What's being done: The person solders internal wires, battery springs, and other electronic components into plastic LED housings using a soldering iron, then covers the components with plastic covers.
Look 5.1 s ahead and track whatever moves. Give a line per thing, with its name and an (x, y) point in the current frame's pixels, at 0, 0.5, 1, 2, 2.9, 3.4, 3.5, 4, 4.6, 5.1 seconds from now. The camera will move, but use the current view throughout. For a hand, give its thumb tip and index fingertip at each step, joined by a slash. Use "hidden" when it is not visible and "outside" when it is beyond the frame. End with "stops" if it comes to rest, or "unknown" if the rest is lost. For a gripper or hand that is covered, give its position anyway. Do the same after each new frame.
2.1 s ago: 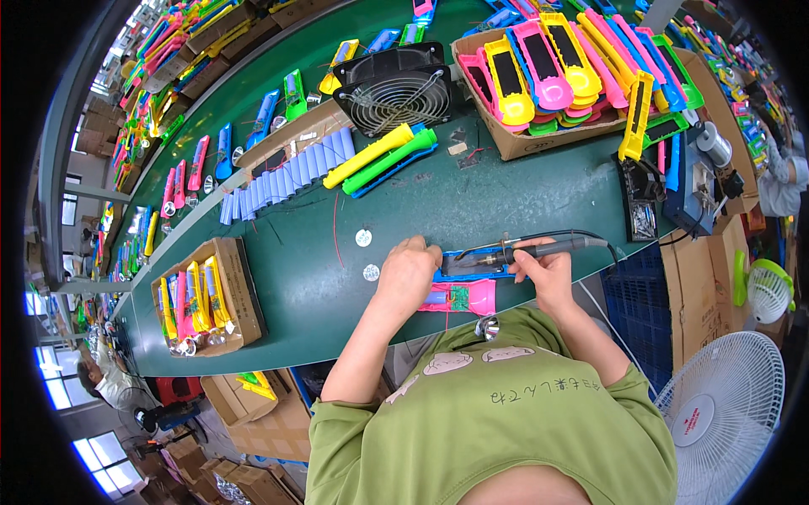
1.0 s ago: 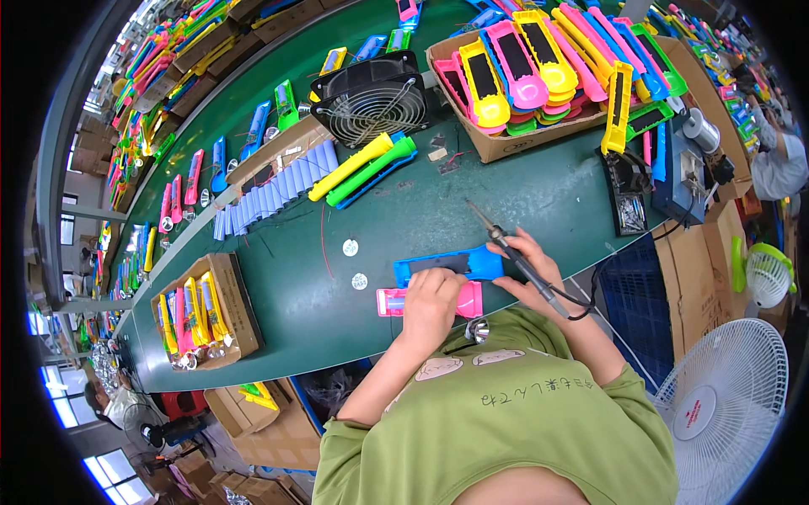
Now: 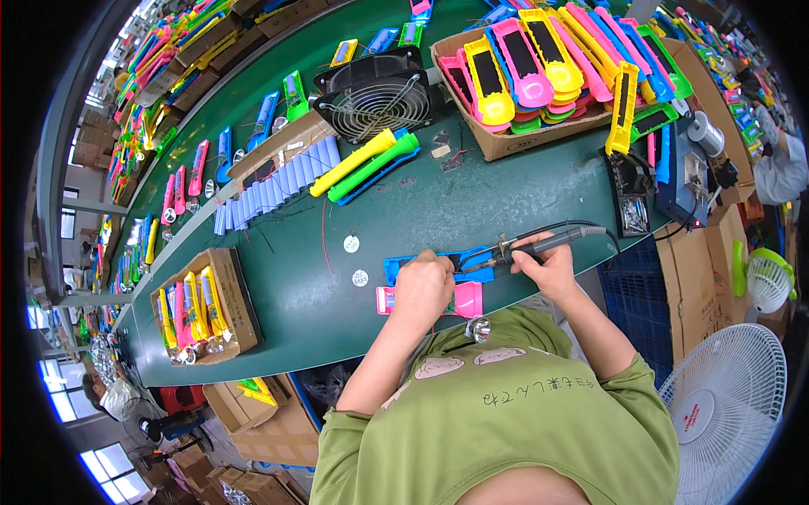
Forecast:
soldering iron: (533, 247) (490, 284) (495, 263) (544, 297) (547, 295) (548, 299) (544, 300) (545, 303) (542, 303) (574, 272)
blue plastic cover: (442, 266) (441, 263) (441, 250) stops
pink LED housing with battery: (431, 299) (431, 299) (442, 282) stops
left hand: (444, 274)/(447, 270) (445, 274)/(447, 268) (444, 310)/(450, 300) (446, 292)/(443, 291) (445, 290)/(444, 290) (390, 326)/(399, 313) (392, 322)/(394, 308) (451, 298)/(453, 292) (452, 301)/(454, 295) (425, 274)/(422, 259)
right hand: (513, 257)/(515, 248) (473, 318)/(484, 268) (483, 296)/(486, 247) (520, 297)/(529, 285) (527, 296)/(535, 283) (522, 299)/(530, 288) (522, 300)/(529, 290) (522, 303)/(530, 293) (519, 306)/(523, 296) (559, 274)/(571, 253)

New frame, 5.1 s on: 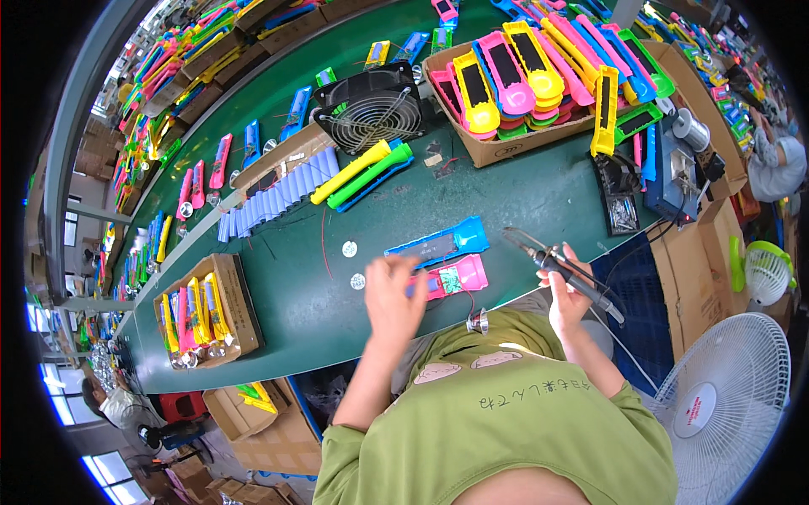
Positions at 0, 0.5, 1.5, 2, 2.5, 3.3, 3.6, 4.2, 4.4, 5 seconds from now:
soldering iron: (565, 271) (592, 247) (584, 252) (601, 228) (635, 155) (510, 280) (509, 254) (505, 249) (512, 250) (534, 260)
blue plastic cover: (437, 244) (435, 275) (393, 22) stops
pink LED housing with battery: (441, 279) (443, 291) (426, 23) stops
blue LED housing with battery: (411, 48) (411, 48) (420, 65) (425, 4) (440, 297) (445, 305) stops
yellow plastic cover: (604, 111) (604, 111) (604, 111) (604, 111) (628, 109) (459, 267) (459, 270) (455, 272) (459, 271) (464, 268)
left hand: (421, 277)/(417, 262) (411, 298)/(394, 284) (420, 55)/(436, 48) (421, 4)/outside (466, 317)/(449, 281) (411, 275)/(413, 272) (421, 281)/(422, 281) stops
right hand: (551, 274)/(561, 254) (578, 240)/(586, 227) (571, 245)/(580, 239) (583, 221)/(599, 213) (611, 138)/(646, 125) (506, 289)/(502, 271) (491, 262)/(492, 253) (485, 257)/(483, 251) (498, 257)/(498, 248) (511, 279)/(515, 243)

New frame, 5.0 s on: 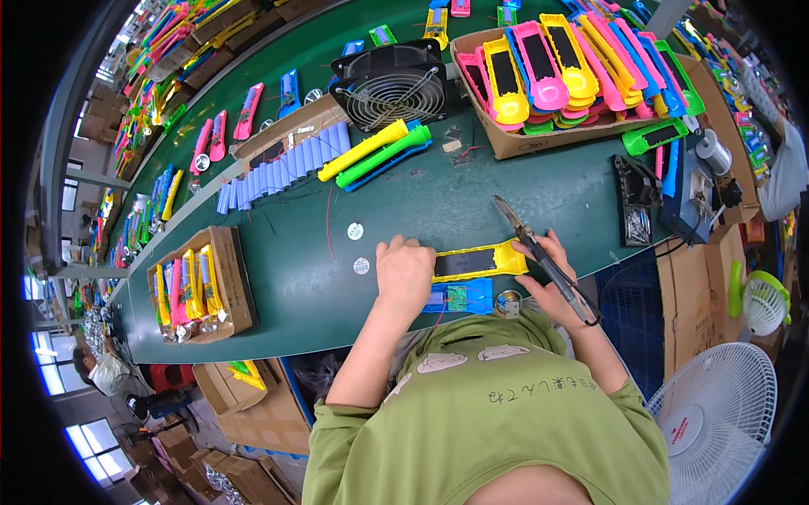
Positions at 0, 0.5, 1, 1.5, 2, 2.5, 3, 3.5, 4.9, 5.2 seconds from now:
soldering iron: (546, 261) (545, 257) (530, 270) (545, 247) (549, 258) (493, 288) (497, 264) (550, 302) (552, 290) (554, 292)
blue LED housing with battery: (451, 298) (440, 298) (441, 297) (441, 297) (441, 297) (452, 295) (448, 270) stops
yellow plastic cover: (474, 261) (473, 261) (445, 264) (447, 261) (446, 260) (449, 258) (453, 231) stops
left hand: (423, 266)/(424, 266) (466, 302)/(477, 284) (453, 272)/(456, 269) (452, 269)/(455, 266) (452, 269)/(454, 267) (453, 270)/(451, 267) (446, 291)/(453, 280) (460, 282)/(456, 276) (453, 282)/(449, 280) (454, 283)/(450, 278)
right hand: (519, 278)/(528, 242) (519, 275)/(530, 239) (509, 278)/(515, 253) (525, 255)/(526, 246) (528, 264)/(531, 253) (480, 312)/(485, 268) (483, 282)/(487, 236) (524, 302)/(531, 292) (532, 291)/(540, 278) (532, 293)/(538, 278)

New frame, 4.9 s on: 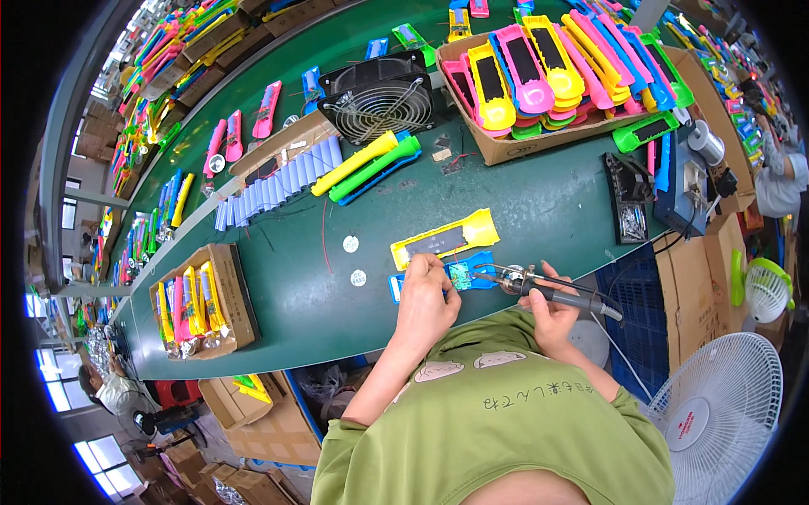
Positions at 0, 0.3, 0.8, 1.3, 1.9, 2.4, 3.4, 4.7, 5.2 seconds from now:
soldering iron: (549, 293) (551, 294) (546, 298) (548, 304) (543, 301) (567, 292) (698, 112) (688, 103) (588, 205)
blue LED housing with battery: (446, 276) (447, 275) (442, 277) (442, 277) (442, 277) (445, 275) (459, 195) outside outside
yellow plastic cover: (445, 240) (445, 240) (445, 240) (445, 240) (445, 240) (445, 240) (432, 169) (430, 1) (430, 1)
green LED housing with battery: (413, 42) (413, 42) (413, 42) (413, 42) (413, 42) (413, 42) (413, 42) outside (439, 286)
left hand: (449, 290)/(445, 288) (450, 291)/(446, 286) (404, 312)/(401, 299) (447, 300)/(453, 291) (447, 303)/(455, 292) (449, 301)/(455, 290) (408, 220)/(372, 192) outside (418, 304)/(415, 268)
right hand: (529, 295)/(536, 281) (529, 297)/(534, 282) (525, 299)/(531, 284) (528, 305)/(535, 292) (523, 301)/(528, 289) (547, 290)/(553, 275) (662, 91)/(689, 75) (665, 97)/(684, 68) (575, 217)/(579, 176)

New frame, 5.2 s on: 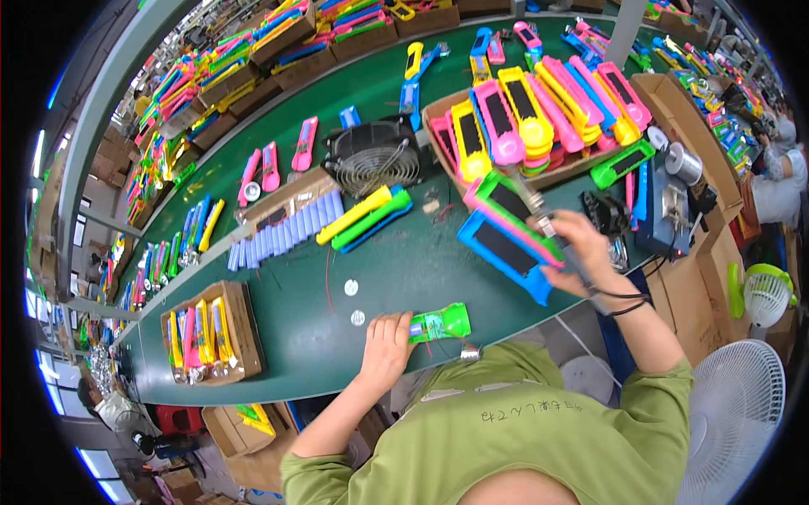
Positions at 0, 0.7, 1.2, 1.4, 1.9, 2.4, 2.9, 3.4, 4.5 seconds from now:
soldering iron: (562, 246) (516, 311) (504, 330) (499, 306) (493, 301) (513, 318) (502, 318) (488, 316) (518, 299)
blue plastic cover: (506, 255) (487, 277) (450, 311) (449, 313) (448, 315) (452, 312) (453, 312) (435, 311) (432, 309)
nested green and pink covers: (512, 215) (491, 243) stops
left hand: (413, 344)/(409, 311) (432, 336)/(433, 331) (406, 317)/(406, 314) (414, 319)/(413, 318) (414, 318)/(415, 320) (412, 316)/(413, 318) (417, 320)/(417, 314) (444, 329)/(448, 321) (434, 314)/(435, 313)
right hand: (552, 259)/(550, 221) (520, 314)/(510, 300) (484, 333)/(488, 317) (480, 313)/(483, 304) (474, 306)/(475, 300) (489, 323)/(498, 304) (494, 325)/(490, 305) (479, 326)/(476, 299) (500, 307)/(501, 298)

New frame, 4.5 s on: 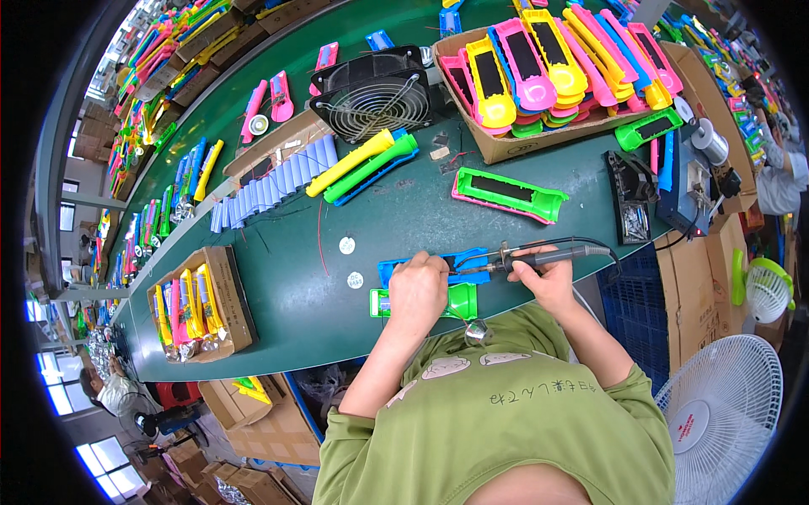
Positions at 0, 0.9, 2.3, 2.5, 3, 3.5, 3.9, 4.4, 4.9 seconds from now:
soldering iron: (533, 259) (486, 290) (533, 298) (533, 298) (539, 301) (537, 303) stops
green LED housing with battery: (427, 302) (425, 300) (435, 285) stops
blue plastic cover: (437, 266) (438, 265) (437, 250) stops
left hand: (440, 272)/(441, 271) (441, 273)/(441, 268) (439, 299)/(436, 296) (440, 299)/(435, 298) (439, 295)/(434, 295) (382, 331)/(386, 316) (442, 308)/(445, 301) (390, 336)/(404, 322) (441, 309)/(444, 298)
right hand: (514, 267)/(515, 257) (467, 321)/(476, 274) (511, 300)/(518, 287) (510, 300)/(517, 286) (517, 301)/(523, 289) (514, 304)/(520, 291) (518, 306)/(522, 295) stops

